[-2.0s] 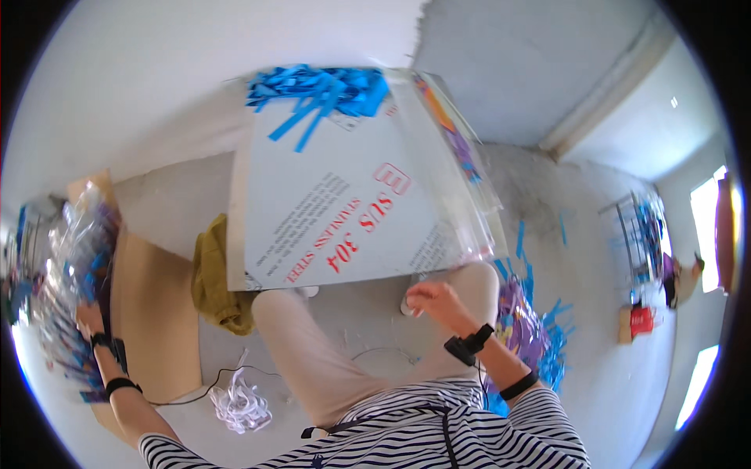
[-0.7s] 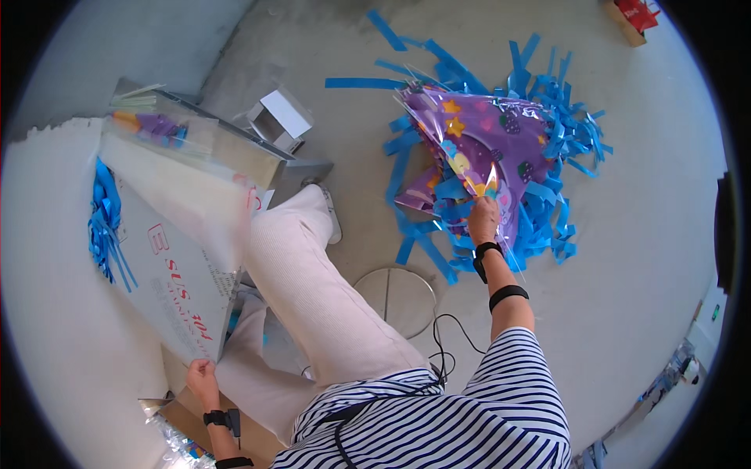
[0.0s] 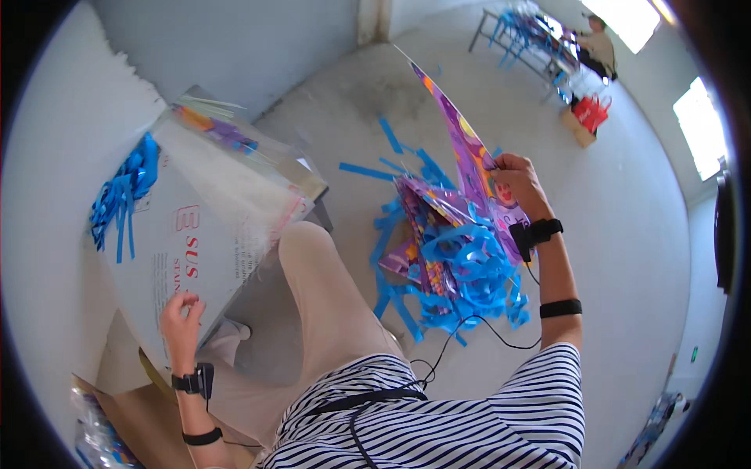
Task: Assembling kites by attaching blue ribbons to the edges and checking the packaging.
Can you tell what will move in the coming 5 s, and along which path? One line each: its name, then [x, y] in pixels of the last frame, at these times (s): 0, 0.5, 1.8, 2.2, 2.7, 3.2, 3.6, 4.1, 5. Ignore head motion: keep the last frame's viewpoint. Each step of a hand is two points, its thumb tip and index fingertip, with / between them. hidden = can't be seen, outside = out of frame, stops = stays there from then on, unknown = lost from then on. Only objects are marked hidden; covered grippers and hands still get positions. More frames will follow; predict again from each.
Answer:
purple kite with blue ribbon tails: [479, 170] [119, 109] [34, 334] [60, 167] hidden hidden hidden [38, 301] [153, 269]
thin white kite rod: hidden hidden [52, 178] [37, 161] [49, 110] hidden hidden hidden [207, 279]
left hand: [197, 307]/[193, 301] [117, 304]/[96, 264] [71, 355]/[63, 331] [97, 384]/[96, 321] [195, 371]/[194, 346] unknown

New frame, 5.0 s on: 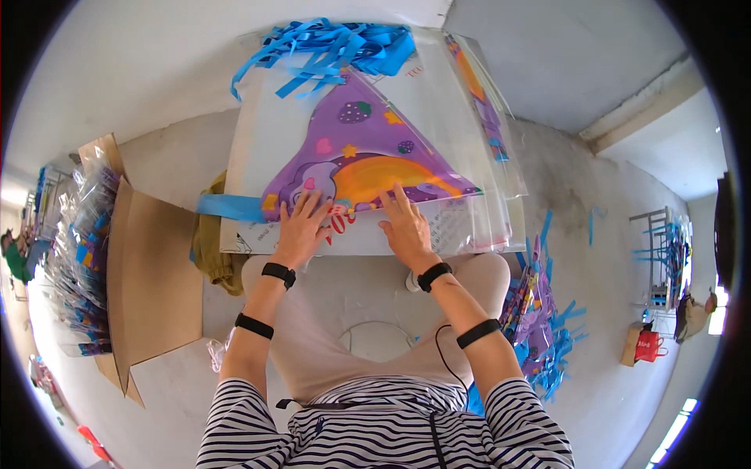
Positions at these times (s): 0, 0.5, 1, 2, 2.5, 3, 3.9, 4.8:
purple kite with blue ribbon tails: [358, 158] [365, 164] [373, 161] [369, 159] [368, 155] [368, 158] [366, 180] [363, 178]
thin white kite rod: [373, 208] [378, 214] [382, 213] [386, 214] [387, 207] [386, 215] [365, 237] hidden
left hand: [329, 230]/[330, 201] [355, 233]/[349, 198] [357, 231]/[350, 192] [383, 230]/[390, 189] unknown
right hand: [389, 224]/[390, 193] [460, 205]/[467, 201] [462, 198]/[468, 198] [459, 180]/[465, 185] [459, 192]/[467, 192] [454, 199]/[460, 200] [451, 216]/[453, 214] [462, 189]/[468, 185]

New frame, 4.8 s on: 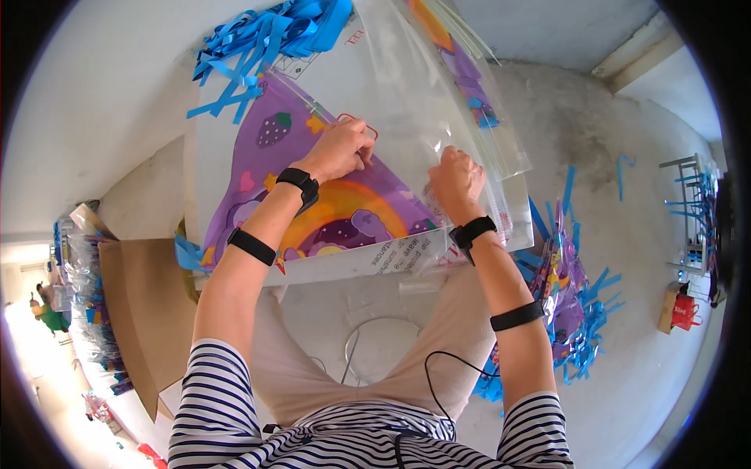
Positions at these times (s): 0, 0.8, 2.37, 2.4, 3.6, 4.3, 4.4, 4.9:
purple kite with blue ribbon tails: [307, 188] [302, 187] [300, 182] [300, 182] [297, 183] [290, 181] stops
left hand: [357, 166]/[363, 156] [356, 166]/[364, 155] [357, 147]/[358, 142] [356, 146]/[357, 142] [320, 107]/[325, 107] [360, 260]/[354, 219] [363, 263]/[357, 219] [363, 232]/[356, 194]
right hand: [438, 171]/[445, 164] [399, 201]/[403, 195] [396, 192]/[401, 175] [388, 192]/[389, 170] [369, 208]/[367, 167] [366, 200]/[366, 163] [366, 199]/[366, 162] [371, 197]/[369, 162]

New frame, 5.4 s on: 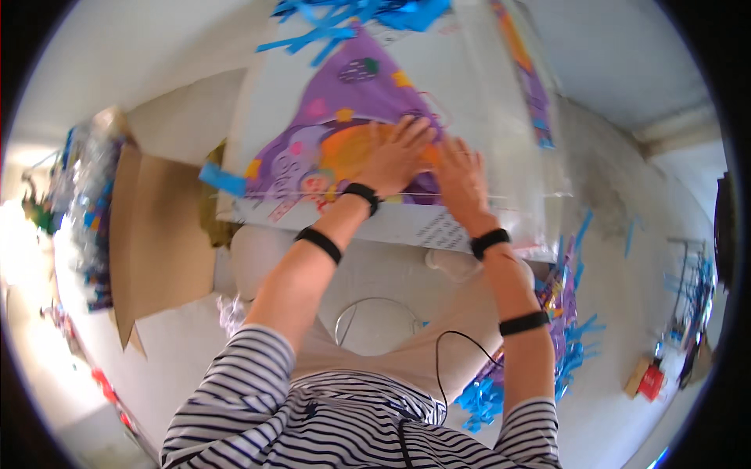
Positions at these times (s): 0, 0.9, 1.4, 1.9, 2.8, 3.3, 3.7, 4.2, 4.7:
thin white kite rod: [358, 197] [335, 191] [343, 191] [347, 191] [334, 195] [345, 196] stops
left hand: [431, 165]/[430, 130] [218, 197]/[219, 202] [229, 184]/[229, 192] [227, 183]/[229, 191] [237, 192]/[236, 186] [353, 222]/[357, 183] [362, 240]/[361, 188] [360, 237]/[359, 188] unknown

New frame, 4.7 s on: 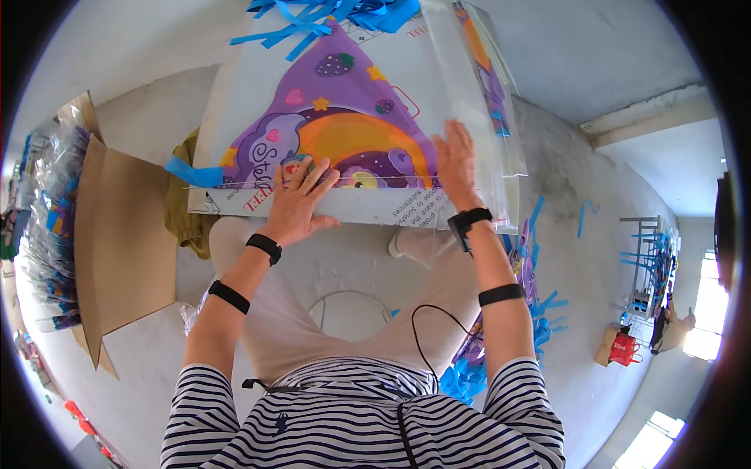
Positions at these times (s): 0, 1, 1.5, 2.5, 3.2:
right hand: [435, 139]/[447, 122] [307, 182]/[309, 155] [291, 193]/[286, 163] [241, 204]/[234, 181] [241, 205]/[232, 180]

